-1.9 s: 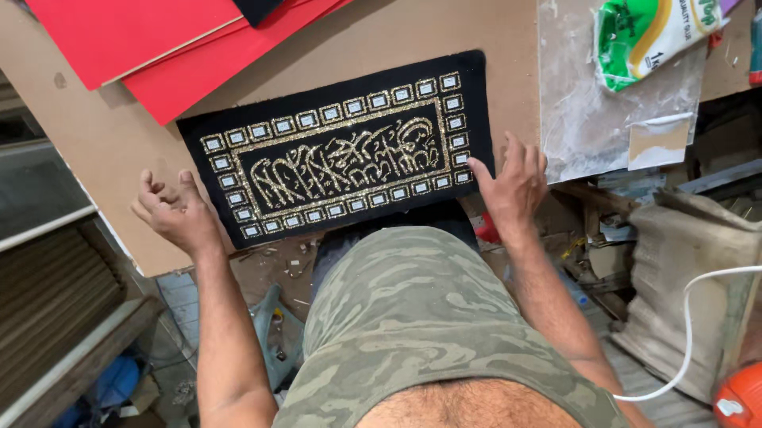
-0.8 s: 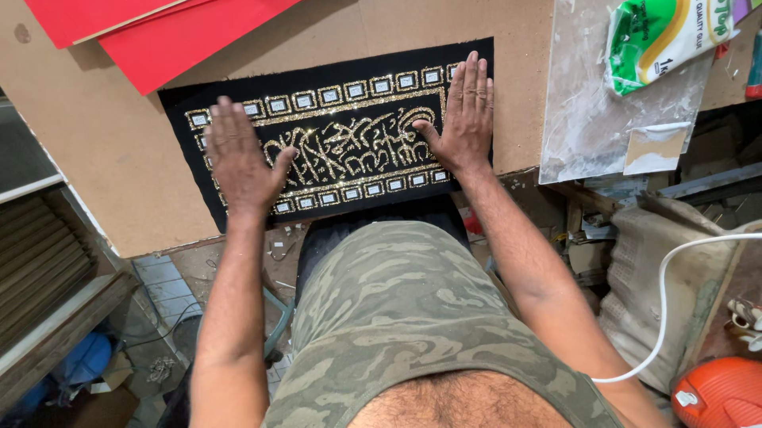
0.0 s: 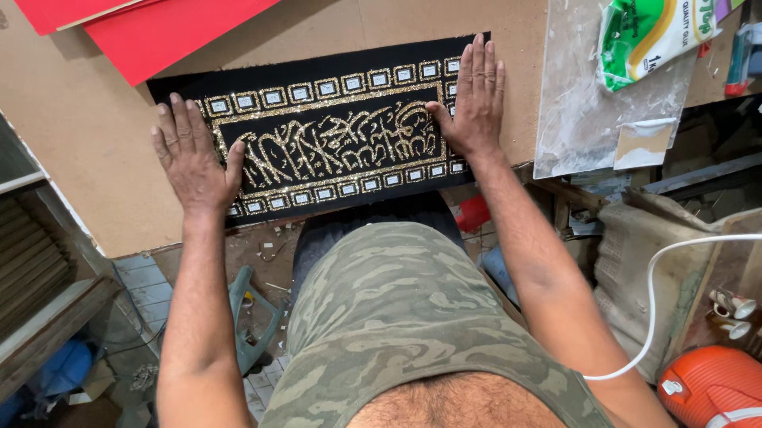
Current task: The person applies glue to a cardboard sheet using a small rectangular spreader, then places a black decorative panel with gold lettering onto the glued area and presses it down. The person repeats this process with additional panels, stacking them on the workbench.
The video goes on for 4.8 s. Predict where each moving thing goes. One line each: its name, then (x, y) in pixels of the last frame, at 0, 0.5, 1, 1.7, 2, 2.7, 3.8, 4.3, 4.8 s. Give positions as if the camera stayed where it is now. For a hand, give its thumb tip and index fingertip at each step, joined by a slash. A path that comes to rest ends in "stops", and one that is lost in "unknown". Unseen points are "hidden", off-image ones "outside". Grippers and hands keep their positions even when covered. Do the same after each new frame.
black panel with gold lettering: (331, 136) (327, 142) (365, 204) (475, 215) outside outside stops
small rectangular glue spreader: (643, 144) (643, 144) (643, 144) (643, 144) (643, 144) (643, 144) (652, 47) (630, 74) (623, 122)
left hand: (246, 140)/(191, 101) (346, 180)/(316, 137) (338, 205)/(284, 200) (348, 193)/(343, 177) outside (484, 121)/(485, 103) unknown
right hand: (424, 98)/(474, 32) (392, 178)/(414, 109) (448, 198)/(439, 175) (529, 270)/(574, 249) (524, 289)/(545, 282) (598, 221)/(593, 215) (676, 49)/(669, 35) (663, 86)/(639, 68) (649, 130)/(638, 111)

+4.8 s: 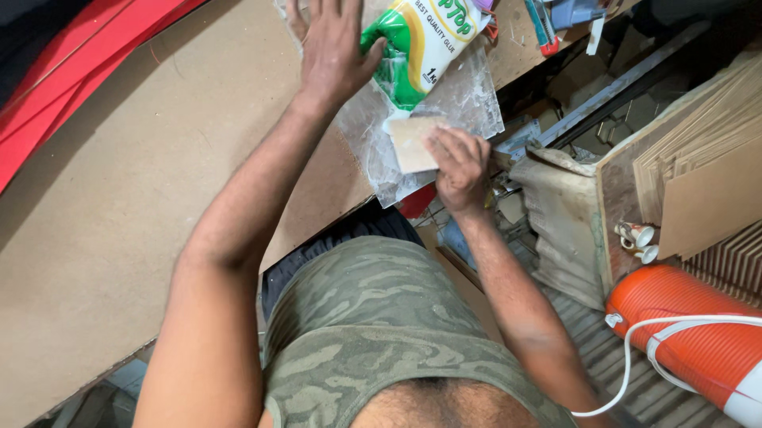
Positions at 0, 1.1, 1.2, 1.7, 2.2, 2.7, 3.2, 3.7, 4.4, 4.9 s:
small rectangular glue spreader: (417, 143) (593, 301) (597, 318) (557, 369) (585, 359) (591, 290) (428, 304) (201, 311) (163, 388) (249, 317)
brown cardboard sheet: (714, 202) (714, 202) (714, 202) (714, 202) (628, 198) (499, 192) (193, 264) (211, 257) (215, 259) (179, 265)
green and white glue pouch: (423, 42) (399, 37) (399, 37) (399, 37) (399, 37) (399, 37) (399, 37) hidden hidden hidden
left hand: (377, 47)/outside (592, 211)/(587, 201) (615, 210)/(608, 201) (666, 244)/(653, 241) unknown
right hand: (443, 141)/(420, 131) (597, 314)/(595, 299) (599, 330)/(597, 314) (560, 384)/(552, 367) (583, 375)/(582, 360) (594, 307)/(592, 292) (430, 321)/(431, 299) (226, 320)/(203, 320) (193, 380)/(181, 378) (260, 328)/(255, 317)

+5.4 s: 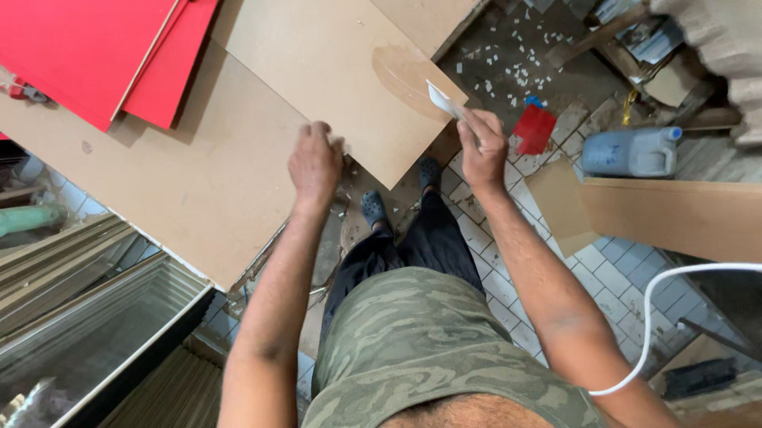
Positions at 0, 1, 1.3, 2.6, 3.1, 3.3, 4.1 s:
small rectangular glue spreader: (444, 101) (394, 119) (362, 177) (444, 32) (475, 25) (344, 182) (303, 218)
brown cardboard sheet: (339, 65) (341, 64) (339, 52) (361, 91) stops
left hand: (341, 143)/(324, 134) (330, 139)/(301, 98) (325, 137)/(299, 98) (279, 193)/(246, 157) (287, 194)/(244, 140) (288, 193)/(246, 140) (267, 172)/(249, 139)
right hand: (462, 125)/(461, 110) (408, 121)/(404, 126) (381, 171)/(381, 168) (464, 53)/(458, 39) (479, 47)/(479, 37) (372, 188)/(365, 175) (327, 210)/(316, 200)

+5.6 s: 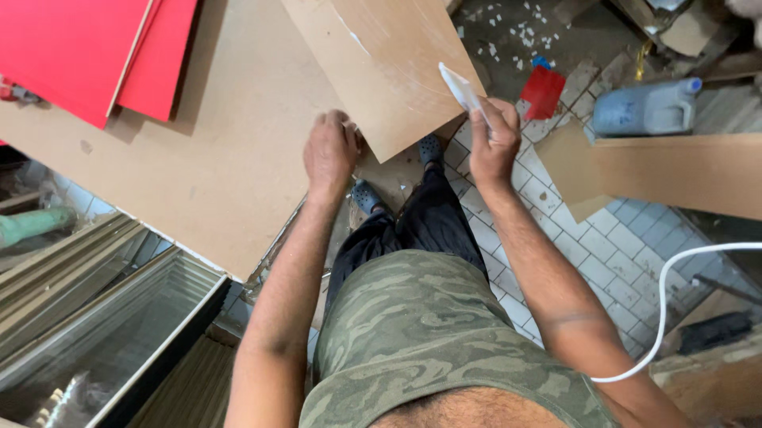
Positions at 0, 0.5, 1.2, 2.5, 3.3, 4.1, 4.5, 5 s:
small rectangular glue spreader: (461, 92) (447, 126) (399, 72) outside (383, 79) outside outside outside
brown cardboard sheet: (381, 53) (373, 58) (368, 42) (333, 59) (351, 42) (349, 50) (343, 54) (286, 104)
left hand: (351, 126)/(344, 118) (343, 117)/(335, 79) (324, 117)/(333, 81) (342, 171)/(277, 153) (333, 160)/(274, 142) (335, 160)/(276, 141) (335, 163)/(282, 149) (308, 160)/(261, 177)
right hand: (473, 113)/(474, 100) (461, 146)/(458, 135) (408, 96)/(411, 99) outside (431, 56)/(414, 56) outside outside outside

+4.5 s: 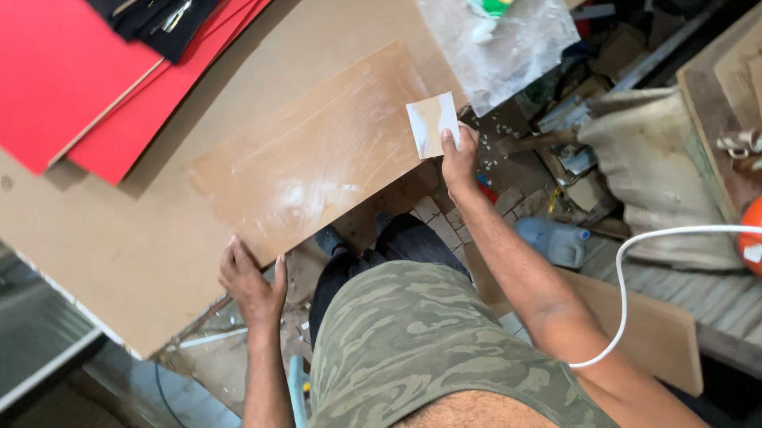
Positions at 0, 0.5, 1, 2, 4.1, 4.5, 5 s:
small rectangular glue spreader: (432, 124) (542, 71) (559, 28) stops
brown cardboard sheet: (316, 152) (270, 172) (277, 146) stops
left hand: (281, 259)/(234, 239) (256, 249)/(205, 257) (436, 178)/(431, 186) outside unknown
right hand: (435, 134)/(436, 133) (546, 78)/(538, 79) (561, 85)/(553, 89) (623, 196)/(616, 200) (615, 173)/(614, 180) (613, 168)/(610, 176) (620, 165)/(621, 171)

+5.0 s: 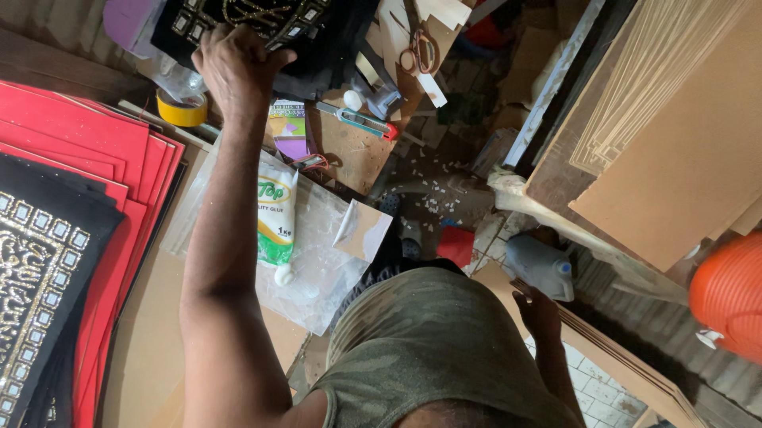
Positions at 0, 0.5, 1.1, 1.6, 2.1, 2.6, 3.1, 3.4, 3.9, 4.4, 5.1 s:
black panel with gold lettering: (256, 14) (377, 87) (487, 283) outside outside outside outside outside outside outside outside
left hand: (289, 57)/(258, 59) (436, 209)/(442, 200) (397, 252)/(426, 232) outside outside outside outside outside outside outside outside
right hand: (509, 286)/(519, 281) (457, 150)/(440, 138) (564, 366)/(555, 320) outside/(563, 399) outside outside (251, 370)/(253, 363) (230, 348)/(234, 343) (222, 339)/(225, 335) (219, 349)/(219, 342) (210, 361)/(220, 357)

